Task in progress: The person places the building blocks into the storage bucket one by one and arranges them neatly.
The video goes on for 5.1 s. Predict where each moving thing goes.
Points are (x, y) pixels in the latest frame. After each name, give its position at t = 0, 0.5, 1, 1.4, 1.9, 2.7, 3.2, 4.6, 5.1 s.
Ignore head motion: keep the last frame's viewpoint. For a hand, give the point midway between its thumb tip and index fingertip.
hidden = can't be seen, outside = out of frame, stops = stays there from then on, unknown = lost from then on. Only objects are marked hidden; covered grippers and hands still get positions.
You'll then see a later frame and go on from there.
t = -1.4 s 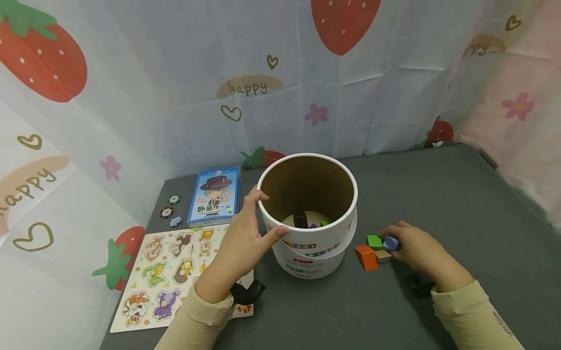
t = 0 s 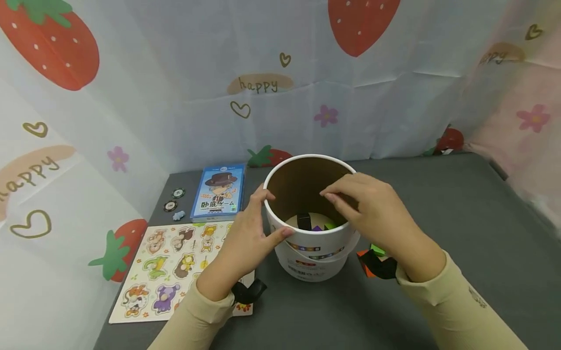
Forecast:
plain wooden block: (387, 263) (387, 263) (381, 262) (398, 255) (378, 186) hidden hidden hidden hidden
right hand: (320, 197) (371, 229) (365, 255) (379, 248) (357, 191) (337, 177) (361, 231) (313, 189) (352, 245)

